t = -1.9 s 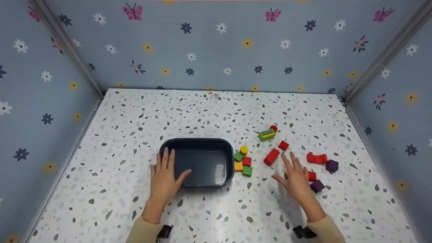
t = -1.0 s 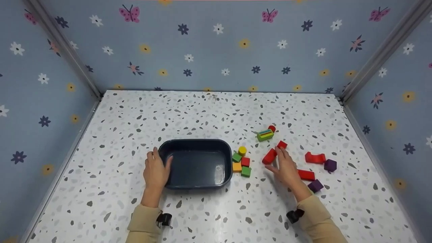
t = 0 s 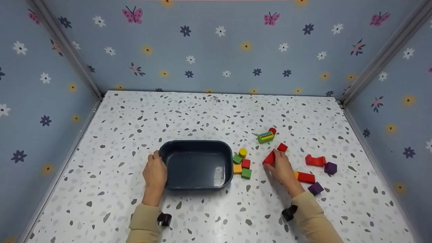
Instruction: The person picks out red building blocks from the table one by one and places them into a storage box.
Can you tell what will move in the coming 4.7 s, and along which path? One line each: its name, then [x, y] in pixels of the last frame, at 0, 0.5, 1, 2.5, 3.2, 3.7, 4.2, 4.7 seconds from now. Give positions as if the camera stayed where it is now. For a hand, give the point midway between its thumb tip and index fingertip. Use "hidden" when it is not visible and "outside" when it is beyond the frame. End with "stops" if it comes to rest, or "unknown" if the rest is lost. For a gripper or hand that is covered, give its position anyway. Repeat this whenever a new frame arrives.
long red block: [270, 158] [270, 159] [268, 158] [226, 163] [217, 169] [214, 172] stops
right hand: [264, 153] [264, 153] [260, 153] [220, 159] [210, 164] [208, 167] stops

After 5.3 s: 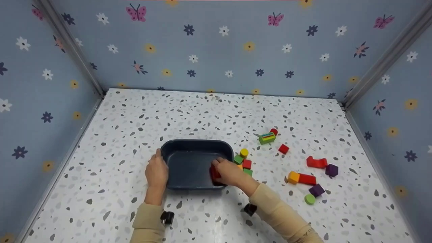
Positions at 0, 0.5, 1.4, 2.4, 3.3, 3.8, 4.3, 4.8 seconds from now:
right hand: [209, 168] [212, 162] [232, 157] [243, 159] stops

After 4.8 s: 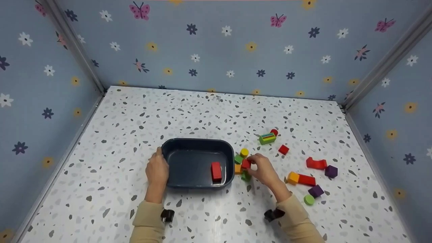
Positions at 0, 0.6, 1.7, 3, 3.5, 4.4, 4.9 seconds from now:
small red cube: [246, 163] [243, 160] [220, 165] [199, 175] stops
right hand: [241, 162] [238, 158] [216, 162] [195, 171] [196, 173] [196, 175] [194, 170]

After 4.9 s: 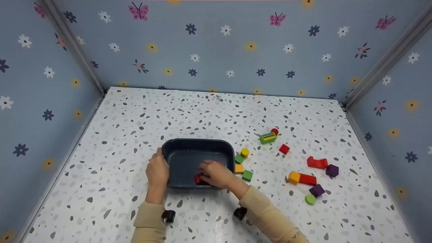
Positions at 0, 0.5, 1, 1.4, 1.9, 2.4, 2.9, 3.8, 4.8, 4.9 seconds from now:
small red cube: [284, 148] [284, 148] [284, 148] [284, 148] [284, 148] hidden hidden [280, 151] [268, 147] [266, 146]
right hand: [194, 170] [206, 161] [221, 157] [235, 153] [253, 149] [267, 147] [274, 144] [275, 146] [262, 143] [259, 142]

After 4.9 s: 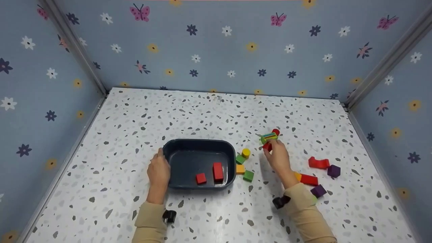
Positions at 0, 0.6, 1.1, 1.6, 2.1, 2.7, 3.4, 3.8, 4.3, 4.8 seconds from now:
small red cube: [267, 146] [251, 146] [235, 146] [221, 148] [215, 151] [213, 155] [213, 157] stops
right hand: [260, 142] [243, 140] [227, 141] [214, 143] [209, 145] [208, 150] [209, 154] [209, 154] [209, 151] [210, 145]

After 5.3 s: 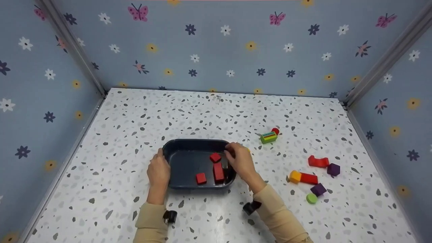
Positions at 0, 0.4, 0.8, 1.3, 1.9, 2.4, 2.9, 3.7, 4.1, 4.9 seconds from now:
long red block: [309, 178] [309, 178] [309, 178] [309, 178] [309, 178] [309, 178] [308, 178] [308, 179] [309, 177] [299, 169]
right hand: [221, 146] [233, 149] [247, 154] [266, 162] [288, 169] [298, 173] [299, 173] [298, 174] [300, 173] [291, 166]

